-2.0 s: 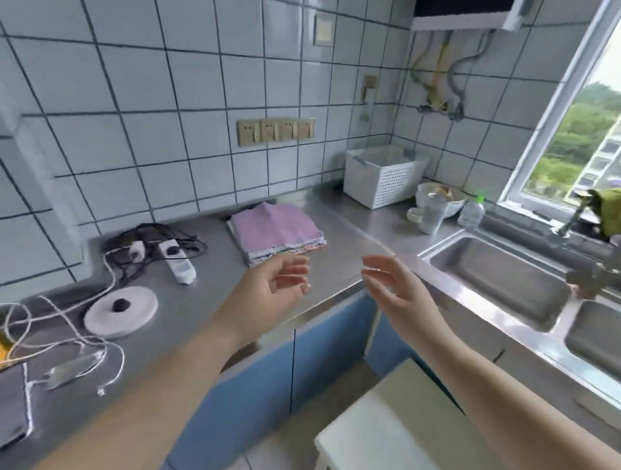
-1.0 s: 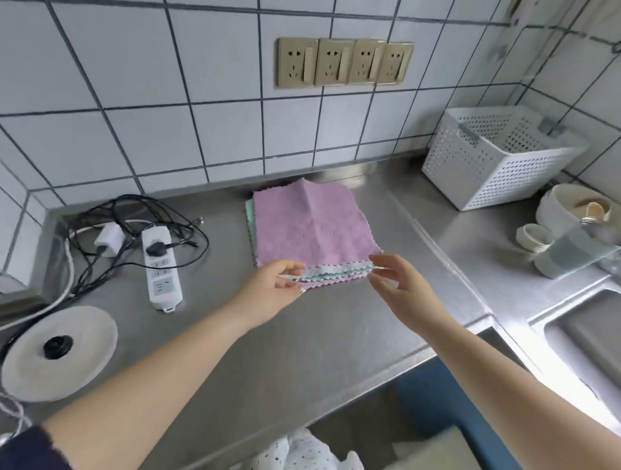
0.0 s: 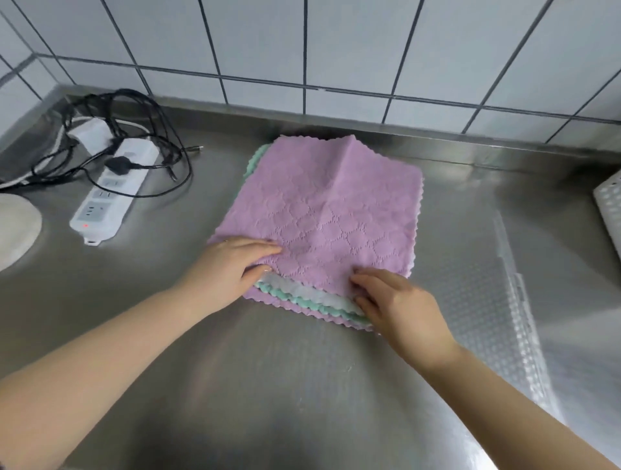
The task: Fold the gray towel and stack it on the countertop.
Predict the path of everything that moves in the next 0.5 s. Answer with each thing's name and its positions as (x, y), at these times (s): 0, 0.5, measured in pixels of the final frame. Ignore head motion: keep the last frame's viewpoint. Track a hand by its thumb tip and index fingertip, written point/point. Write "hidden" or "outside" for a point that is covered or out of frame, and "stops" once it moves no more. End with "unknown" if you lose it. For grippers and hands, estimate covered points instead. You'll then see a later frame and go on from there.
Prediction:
left hand: (268, 265)/(280, 248) (231, 250)/(250, 245)
right hand: (362, 300)/(353, 285) (375, 278)/(369, 278)

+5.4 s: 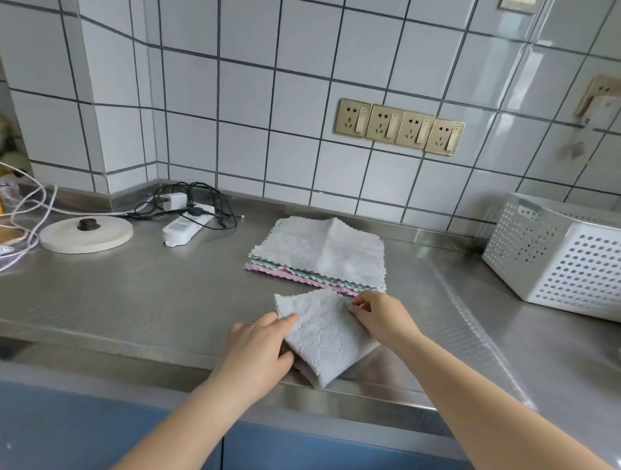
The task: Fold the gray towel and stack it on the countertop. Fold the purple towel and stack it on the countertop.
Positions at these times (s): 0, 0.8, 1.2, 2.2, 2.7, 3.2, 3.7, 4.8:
gray and purple two-sided towel: (326, 334) (323, 337) (330, 346) (449, 290) (444, 291) (453, 294) stops
purple and gray two-sided towel: (323, 251) (323, 251) (323, 251) (323, 251) (323, 251) (323, 251) (325, 244) (334, 339)
left hand: (290, 342)/(302, 301) (306, 326)/(310, 299) (312, 326)/(309, 301) (419, 287)/(428, 269) (437, 293)/(437, 280) (378, 266)/(379, 259) (318, 265)/(323, 263) (297, 332)/(284, 330)
right hand: (351, 303)/(351, 308) (327, 351)/(324, 315) (360, 359)/(369, 347) (488, 301)/(475, 290) (447, 295)/(446, 282) (394, 274)/(388, 268) (363, 270)/(361, 279) (419, 341)/(407, 346)

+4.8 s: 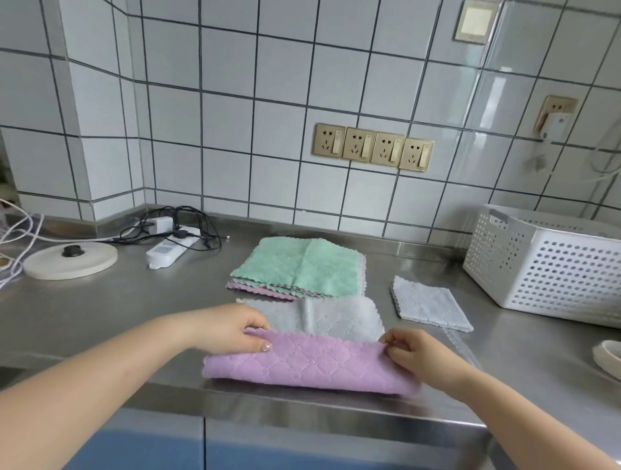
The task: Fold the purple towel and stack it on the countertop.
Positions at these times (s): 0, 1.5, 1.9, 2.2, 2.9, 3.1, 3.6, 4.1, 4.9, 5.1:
purple and gray two-sided towel: (310, 354) (311, 352) (308, 352) (322, 351) (306, 353) (319, 345) (285, 351) (271, 355) (279, 356) (279, 361)
left hand: (271, 347)/(259, 347) (305, 334)/(309, 310) (287, 338)/(277, 310) (312, 349)/(319, 328) (386, 366)/(399, 351) (334, 333)/(358, 321) (234, 367)/(252, 340) (225, 382)/(237, 374) (277, 337)/(280, 316) (272, 343)/(276, 317)
right hand: (392, 351)/(379, 356) (306, 334)/(303, 319) (334, 344)/(342, 318) (361, 335)/(370, 316) (415, 333)/(398, 314) (399, 305)/(384, 319) (310, 320)/(309, 313) (294, 321)/(290, 312) (255, 358)/(271, 322) (281, 364)/(303, 333)

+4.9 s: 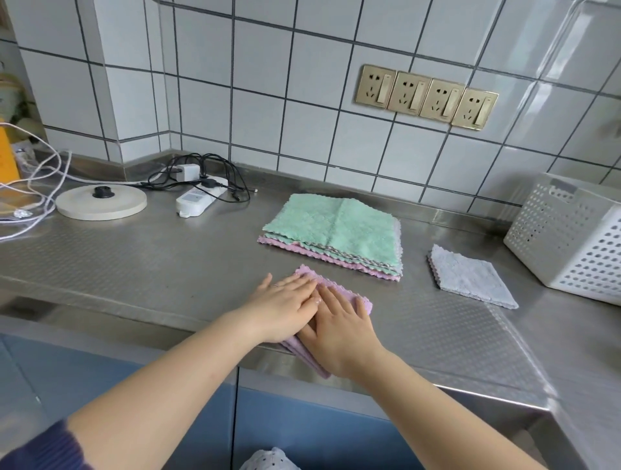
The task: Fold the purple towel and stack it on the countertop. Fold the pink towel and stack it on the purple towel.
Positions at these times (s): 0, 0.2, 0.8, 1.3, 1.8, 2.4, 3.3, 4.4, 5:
purple and gray two-sided towel: (320, 315) (320, 319) (334, 304) (443, 278) (483, 261) (474, 270) stops
pink and green two-sided towel: (337, 229) (337, 229) (337, 229) (337, 229) (337, 229) (337, 229) (337, 229) (339, 218) (344, 264)
left hand: (315, 296)/(317, 274) (310, 302)/(313, 275) (315, 283)/(309, 252) (428, 263)/(413, 242) (465, 254)/(438, 226) (464, 260)/(461, 241) (352, 250)/(344, 239) (293, 226)/(300, 225) (307, 266)/(305, 268)
right hand: (297, 315)/(308, 280) (323, 323)/(341, 294) (361, 294)/(363, 255) (458, 283)/(452, 277) (500, 255)/(502, 259) (480, 263)/(488, 243) (374, 255)/(371, 245) (388, 249)/(377, 247) (426, 285)/(419, 284)

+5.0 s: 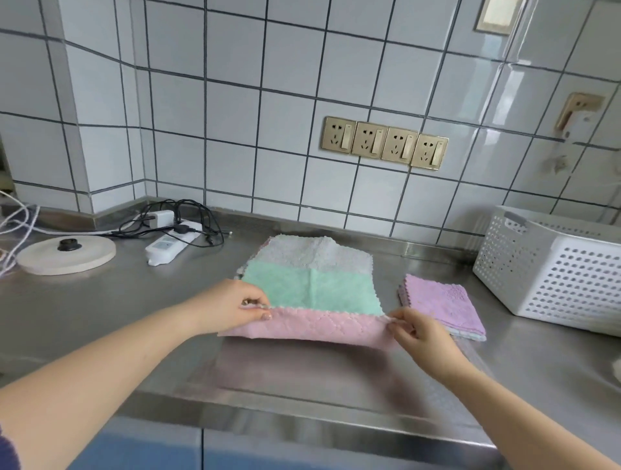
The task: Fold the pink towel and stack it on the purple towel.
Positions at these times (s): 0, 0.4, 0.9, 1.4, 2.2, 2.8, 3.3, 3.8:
pink and green two-sided towel: (310, 310) (318, 374) (320, 353) (318, 345) (314, 344) (325, 345) (314, 345) (314, 348)
left hand: (271, 315)/(268, 318) (263, 377)/(261, 376) (253, 308)/(255, 289) (250, 303)/(252, 283) (308, 329)/(301, 303) (325, 356)/(331, 332) (434, 425)/(411, 377) (358, 349)/(391, 336)
right hand: (391, 327)/(383, 326) (393, 383)/(396, 392) (391, 327)/(393, 333) (384, 317)/(388, 327) (318, 338)/(329, 315) (375, 342)/(378, 323) (443, 353)/(424, 330) (426, 342)/(407, 324)

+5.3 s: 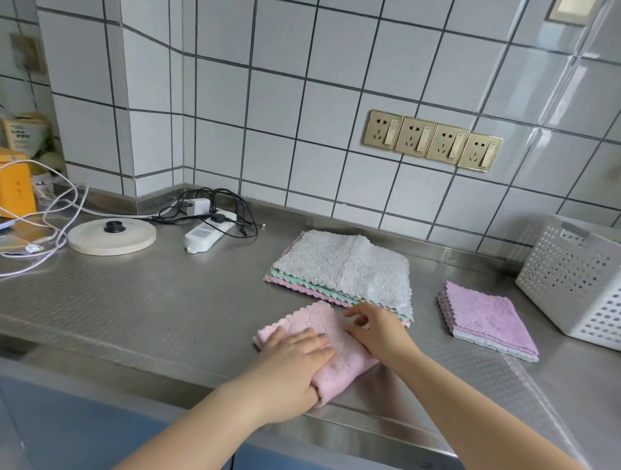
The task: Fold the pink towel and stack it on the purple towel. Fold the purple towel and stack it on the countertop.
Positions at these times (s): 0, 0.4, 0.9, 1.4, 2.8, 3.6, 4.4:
pink and green two-sided towel: (320, 349) (324, 358) (329, 357) (335, 356) (499, 303) (488, 311) (490, 306)
left hand: (313, 380)/(338, 340) (322, 334)/(331, 302) (321, 342)/(316, 316) (310, 329)/(308, 315) (466, 303)/(469, 293) (476, 304)/(464, 288) (337, 286)/(342, 279)
right hand: (346, 321)/(344, 311) (336, 335)/(329, 310) (328, 375)/(340, 336) (350, 364)/(364, 321) (523, 324)/(504, 306) (486, 308)/(494, 298) (376, 297)/(376, 303)

